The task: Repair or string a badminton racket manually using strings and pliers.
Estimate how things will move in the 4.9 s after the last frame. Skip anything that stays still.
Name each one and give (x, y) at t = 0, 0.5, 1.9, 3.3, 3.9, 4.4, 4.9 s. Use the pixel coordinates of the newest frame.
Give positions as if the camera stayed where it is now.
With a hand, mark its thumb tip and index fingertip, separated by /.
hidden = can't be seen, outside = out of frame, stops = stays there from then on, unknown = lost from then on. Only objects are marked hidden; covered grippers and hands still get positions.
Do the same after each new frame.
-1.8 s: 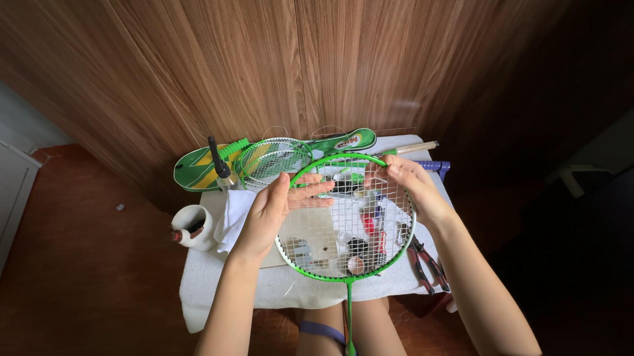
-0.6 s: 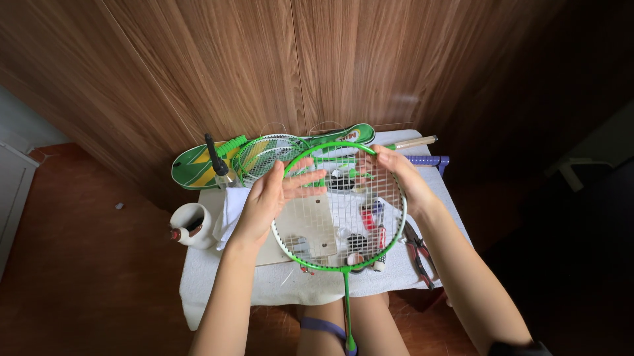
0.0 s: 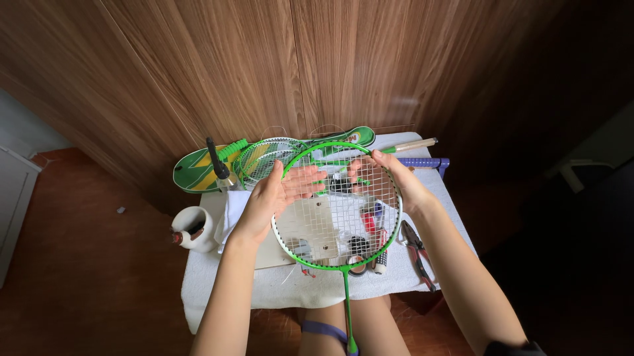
right hand: (377, 150)/(355, 165) (378, 151)/(359, 165) (378, 152)/(350, 166) (382, 152)/(359, 162) (385, 152)/(356, 171) (385, 153)/(343, 172) (384, 153)/(337, 171)

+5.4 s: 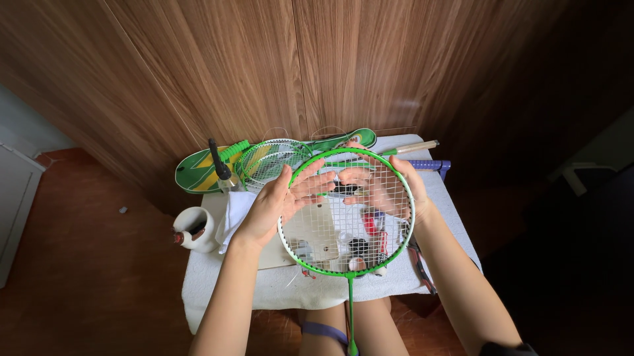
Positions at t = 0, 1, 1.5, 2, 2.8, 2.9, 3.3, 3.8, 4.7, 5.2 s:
left hand: (287, 165)/(324, 163) (279, 163)/(314, 166) (279, 163)/(314, 162) (277, 164)/(312, 162) (277, 164)/(312, 166) (277, 164)/(312, 165) (276, 165)/(311, 164) (275, 166)/(311, 165) (277, 165)/(314, 165) (278, 164)/(316, 169)
right hand: (395, 156)/(348, 150) (388, 157)/(360, 150) (388, 158)/(356, 151) (387, 158)/(357, 153) (388, 160)/(364, 154) (389, 161)/(364, 153) (388, 160)/(360, 151) (385, 161)/(365, 154) (387, 157)/(357, 150) (389, 158)/(355, 153)

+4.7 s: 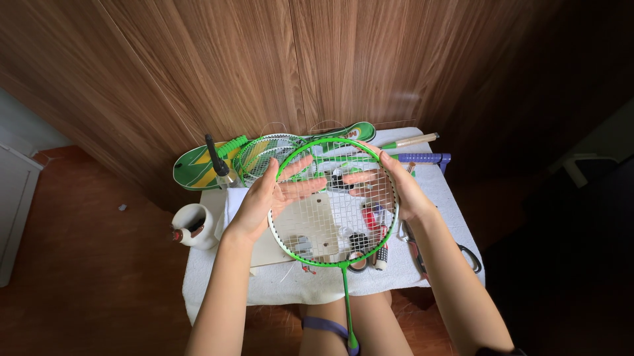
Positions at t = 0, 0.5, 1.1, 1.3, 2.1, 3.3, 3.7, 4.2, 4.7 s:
right hand: (384, 151)/(354, 144) (386, 151)/(352, 148) (386, 154)/(359, 146) (387, 154)/(363, 145) (387, 151)/(356, 146) (387, 154)/(363, 140) (387, 154)/(368, 138) (390, 155)/(353, 150) (392, 154)/(351, 150)

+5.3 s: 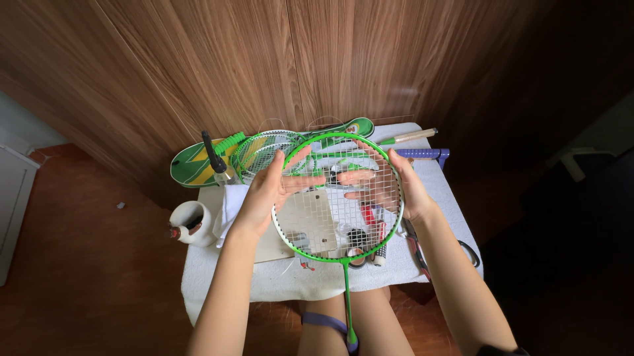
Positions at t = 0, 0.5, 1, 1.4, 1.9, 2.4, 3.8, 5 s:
left hand: (276, 153)/(310, 155) (280, 153)/(314, 157) (279, 154)/(317, 161) (279, 155)/(313, 170) (275, 155)/(308, 168) (275, 156)/(312, 162) (272, 158)/(316, 171) (268, 154)/(312, 167)

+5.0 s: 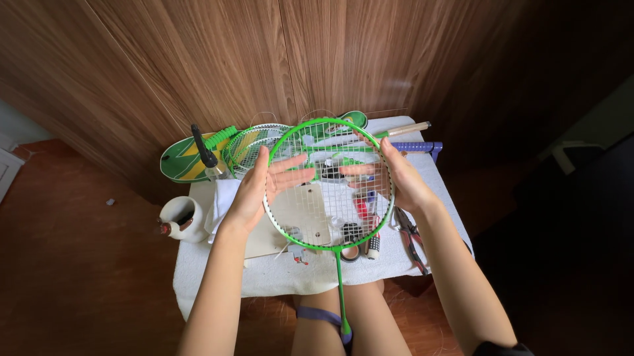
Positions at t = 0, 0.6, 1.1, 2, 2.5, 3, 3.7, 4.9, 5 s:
left hand: (262, 148)/(307, 161) (256, 143)/(309, 168) (253, 146)/(304, 168) (272, 143)/(325, 167) (269, 148)/(313, 164) (267, 150)/(311, 165) (263, 152)/(310, 166) (272, 153)/(326, 175) (271, 153)/(326, 176)
right hand: (385, 138)/(354, 138) (377, 130)/(345, 135) (373, 134)/(352, 141) (399, 136)/(362, 144) (402, 143)/(381, 142) (401, 144)/(363, 145) (398, 141)/(350, 146) stops

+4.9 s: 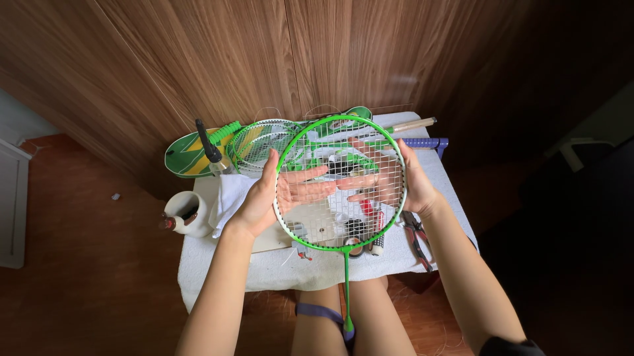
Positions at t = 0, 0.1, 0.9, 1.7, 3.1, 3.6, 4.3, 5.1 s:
green and white badminton racket: (340, 183) (340, 183) (336, 180) (337, 177) (327, 176) stops
left hand: (273, 149)/(327, 171) (271, 149)/(326, 172) (269, 153)/(305, 167) (263, 158)/(314, 175) (252, 160)/(301, 175) (253, 159)/(300, 174) (255, 159)/(308, 176) (254, 160)/(310, 179)
right hand: (398, 137)/(349, 145) (398, 137)/(349, 144) (410, 151)/(374, 150) (416, 150)/(361, 154) (406, 160)/(367, 147) (405, 164)/(374, 143) (409, 164)/(370, 149) (413, 162)/(364, 150)

